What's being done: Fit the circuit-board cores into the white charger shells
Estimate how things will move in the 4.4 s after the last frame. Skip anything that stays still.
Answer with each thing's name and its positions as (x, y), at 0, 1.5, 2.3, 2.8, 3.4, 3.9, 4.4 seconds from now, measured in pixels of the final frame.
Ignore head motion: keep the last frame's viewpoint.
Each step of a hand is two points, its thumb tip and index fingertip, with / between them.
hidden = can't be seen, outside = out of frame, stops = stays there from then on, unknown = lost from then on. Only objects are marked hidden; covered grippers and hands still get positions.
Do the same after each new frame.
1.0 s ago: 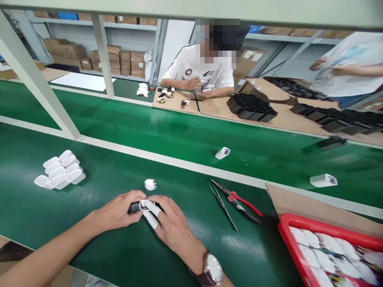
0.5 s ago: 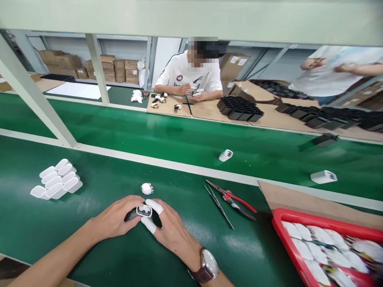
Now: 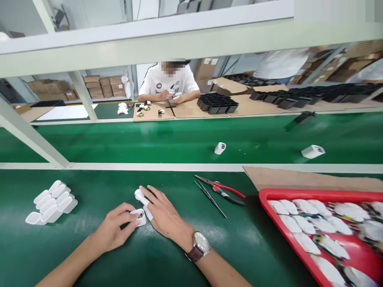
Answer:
white charger shell: (139, 217) (148, 152) stops
white charger shell: (44, 202) (62, 197) (132, 198) (132, 196) (137, 207) stops
white-capped circuit-board core: (139, 195) hidden (155, 195) (154, 195) (152, 197) (143, 203) (142, 205)
left hand: (135, 219)/(138, 222) (69, 217)/(68, 180) (132, 198)/(129, 203) (137, 212)/(134, 187) (140, 220)/(143, 193) (138, 209)/(140, 193) (141, 210)/(144, 197)
right hand: (148, 207)/(137, 193) (161, 201)/(148, 190) (164, 205)/(155, 201) (164, 204)/(153, 195) (158, 202)/(152, 195) (152, 211)/(144, 200) (154, 214)/(148, 214)

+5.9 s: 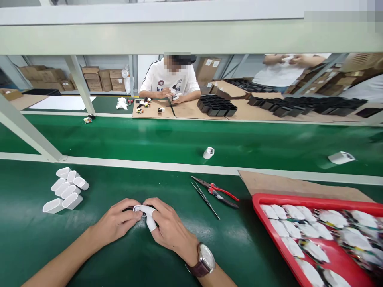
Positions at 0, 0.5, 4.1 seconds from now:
white charger shell: (141, 212) (134, 211) (283, 172)
right hand: (152, 215)/(141, 213) (152, 211)/(144, 214) (312, 257)/(311, 252)

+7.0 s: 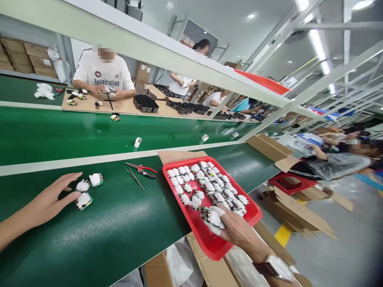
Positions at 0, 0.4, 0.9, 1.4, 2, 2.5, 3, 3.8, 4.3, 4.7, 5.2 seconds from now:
white-capped circuit-board core: (83, 186) (96, 178) (95, 176) (97, 177) (95, 174) (83, 184) (83, 184) (80, 199) (84, 201) (75, 208) (87, 181)
white-capped circuit-board core: hidden hidden hidden (104, 186) (104, 186) (104, 186) (104, 186) (104, 186) (97, 173) (99, 173) (116, 175)
white-capped circuit-board core: hidden hidden hidden hidden hidden hidden hidden hidden hidden (89, 200) (95, 188)
white-capped circuit-board core: (214, 218) (122, 194) (108, 185) (115, 190) (117, 191) (106, 199) stops
white-capped circuit-board core: hidden hidden hidden (120, 177) (120, 177) (120, 177) (120, 177) (120, 177) (120, 177) (120, 177) (114, 188)
white-capped circuit-board core: hidden hidden hidden hidden hidden hidden hidden hidden (130, 210) (131, 212) (128, 202)
left hand: (79, 191)/(81, 173) (100, 182)/(101, 175) (97, 179)/(99, 174) (99, 181)/(104, 172) (97, 177)/(101, 168) (112, 209)/(115, 193) (111, 203)/(106, 201) (84, 205)/(86, 195) (81, 208)/(88, 194) (72, 216)/(78, 202) (85, 211)/(86, 194)
right hand: (209, 219)/(205, 210) (122, 203)/(129, 195) (109, 191)/(110, 184) (118, 178)/(121, 171) (120, 196)/(121, 191) (130, 198)/(129, 190) (134, 196)/(135, 189) (96, 215)/(99, 205) (105, 180)/(98, 177) (110, 210)/(108, 175) (115, 211)/(115, 171)

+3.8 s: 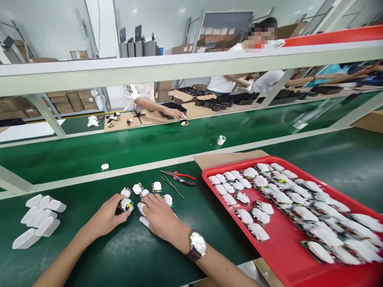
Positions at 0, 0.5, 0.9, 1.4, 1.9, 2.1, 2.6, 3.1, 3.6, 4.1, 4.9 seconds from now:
white charger shell: hidden hidden hidden hidden hidden hidden (45, 229) (90, 213) (94, 215) (97, 218) (101, 219)
white-capped circuit-board core: (105, 167) (105, 167) (105, 167) (105, 167) (140, 160) (130, 169) (116, 209) (110, 209) (103, 210) (100, 213) (99, 218)
white-capped circuit-board core: (126, 205) (129, 208) (122, 213) (129, 190) stops
white-capped circuit-board core: (138, 189) (136, 182) (138, 182) (153, 184) stops
white-capped circuit-board core: hidden hidden (132, 206) (136, 196) stops
white-capped circuit-board core: (157, 187) (157, 187) (157, 187) (153, 196) stops
white-capped circuit-board core: (168, 200) hidden hidden hidden (163, 192) stops
white-capped circuit-board core: hidden (172, 221) (173, 223) (169, 212) (166, 202) stops
left hand: (129, 211)/(129, 201) (127, 213)/(131, 201) (121, 219)/(124, 208) (131, 216)/(130, 201) (139, 163)/(139, 155) (128, 174)/(128, 164) (58, 225)/(55, 220) (98, 215)/(91, 220) (96, 224)/(94, 203) (100, 224)/(98, 205) (101, 227)/(101, 209)
right hand: (140, 221)/(141, 212) (143, 188)/(137, 186) (152, 218)/(146, 184) (156, 221)/(152, 180) (161, 212)/(162, 178) (171, 212)/(171, 183) (124, 215)/(127, 212) (118, 215)/(114, 213) (113, 213)/(106, 204) (115, 217)/(103, 210) (104, 225)/(100, 222)

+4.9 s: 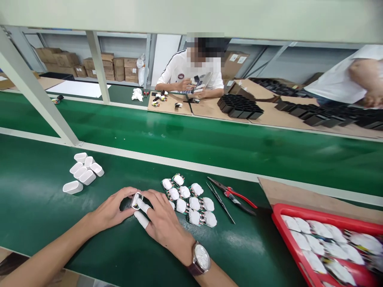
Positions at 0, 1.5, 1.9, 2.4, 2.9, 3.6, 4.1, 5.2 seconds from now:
white charger shell: (137, 201) (142, 205) (143, 205) (143, 205) (143, 205) (143, 204) (138, 197) (191, 151)
white charger shell: (97, 169) (97, 169) (97, 169) (97, 169) (97, 169) (97, 169) (97, 169) (129, 184)
white-capped circuit-board core: (171, 205) hidden hidden hidden hidden hidden (169, 207) (153, 200)
left hand: (134, 207)/(137, 190) (133, 209)/(139, 199) (134, 208)/(138, 201) (135, 209)/(141, 204) (136, 209)/(141, 208) (136, 208)/(139, 210) (137, 199)/(138, 203) (129, 187)/(128, 188)
right hand: (140, 210)/(137, 205) (149, 208)/(141, 204) (147, 207)/(139, 201) (147, 206)/(142, 197) (148, 207)/(141, 205) (150, 204)/(147, 194) (172, 196)/(172, 195) (162, 211)/(159, 209)

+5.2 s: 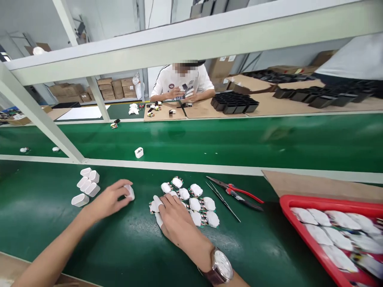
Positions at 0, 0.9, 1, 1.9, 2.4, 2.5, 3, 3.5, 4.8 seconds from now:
white charger shell: (129, 192) (136, 203) (137, 204) (135, 204) (138, 200) (137, 199) (129, 150) (142, 151) (142, 151)
white charger shell: (93, 190) (93, 190) (93, 190) (93, 190) (93, 190) (93, 190) (93, 190) (93, 190) (128, 199)
white-capped circuit-board core: (154, 206) (148, 200) (148, 200) (143, 209) hidden hidden hidden hidden hidden
white-capped circuit-board core: hidden hidden hidden (83, 147) (83, 147) (83, 147) (83, 147) (104, 150) (159, 195)
left hand: (129, 194)/(128, 195) (146, 217)/(145, 195) (147, 218)/(145, 201) (148, 216)/(149, 203) (141, 213)/(144, 214) (141, 214)/(143, 215) (132, 157)/(131, 158) (111, 149)/(109, 145) (137, 209)/(130, 200)
right hand: (163, 216)/(160, 214) (157, 206)/(151, 196) (155, 207)/(150, 196) (147, 217)/(142, 210) (151, 212)/(144, 207) (153, 208)/(147, 197) (166, 196)/(165, 194) (164, 206)/(161, 201) (148, 221)/(145, 215)

